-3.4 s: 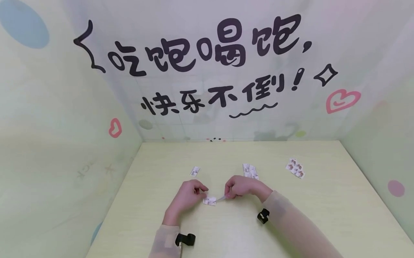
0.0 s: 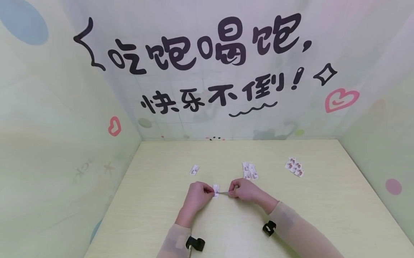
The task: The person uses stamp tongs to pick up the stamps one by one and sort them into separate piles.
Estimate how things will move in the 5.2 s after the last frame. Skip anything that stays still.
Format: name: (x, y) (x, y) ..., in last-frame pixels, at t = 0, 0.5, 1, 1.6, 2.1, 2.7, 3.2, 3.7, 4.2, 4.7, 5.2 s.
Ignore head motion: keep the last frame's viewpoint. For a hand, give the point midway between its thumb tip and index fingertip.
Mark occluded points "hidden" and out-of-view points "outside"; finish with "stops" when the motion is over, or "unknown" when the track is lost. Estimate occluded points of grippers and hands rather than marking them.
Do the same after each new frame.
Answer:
metal stamp tongs: (227, 193) (226, 193) (238, 187) (257, 184) (267, 182) (269, 184) (273, 185) (243, 175) (211, 174) (206, 173) (204, 172)
white and purple stamp: (216, 191) (215, 190) (226, 185) (244, 181) (254, 178) stops
left hand: (208, 193) (207, 192) (196, 181) (188, 171) stops
right hand: (223, 194) (222, 193) (233, 188) (250, 184) (261, 184) (263, 185) (268, 184) (237, 177) (206, 176) (200, 175) (198, 175)

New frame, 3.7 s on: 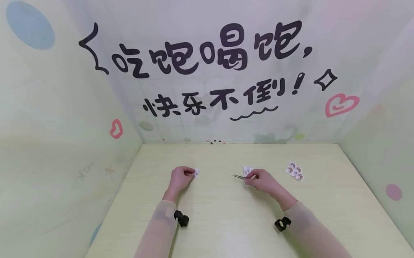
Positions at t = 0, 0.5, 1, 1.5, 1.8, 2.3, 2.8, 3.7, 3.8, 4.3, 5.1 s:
metal stamp tongs: (244, 178) (212, 177) (207, 175) (205, 175) (205, 175) (223, 192) (230, 194) (230, 195) (231, 195) (247, 185) (272, 178)
white and purple stamp: (196, 173) (196, 172) (196, 172) (197, 172) (197, 173) (212, 195) (219, 195) (220, 195) (220, 194) (235, 184) (260, 175)
left hand: (188, 174) (188, 174) (188, 174) (188, 174) (188, 174) (201, 186) (210, 196) (211, 195) (212, 195) (219, 186) (235, 185)
right hand: (238, 180) (207, 179) (201, 178) (199, 178) (199, 178) (219, 192) (226, 194) (226, 195) (227, 194) (242, 186) (266, 179)

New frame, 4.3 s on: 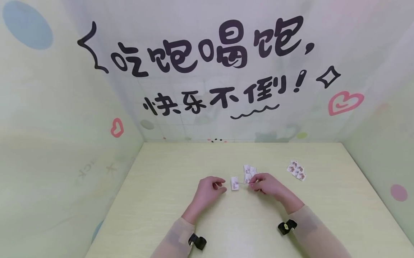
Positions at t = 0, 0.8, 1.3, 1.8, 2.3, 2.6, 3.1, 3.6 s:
metal stamp tongs: (247, 184) (273, 177) (276, 178) (293, 186) (287, 195) stops
white and purple stamp: (235, 183) (261, 174) stops
left hand: (219, 185) (235, 184) (233, 184) (221, 181) (213, 179) stops
right hand: (242, 185) (267, 179) (271, 179) (284, 187) (277, 192) stops

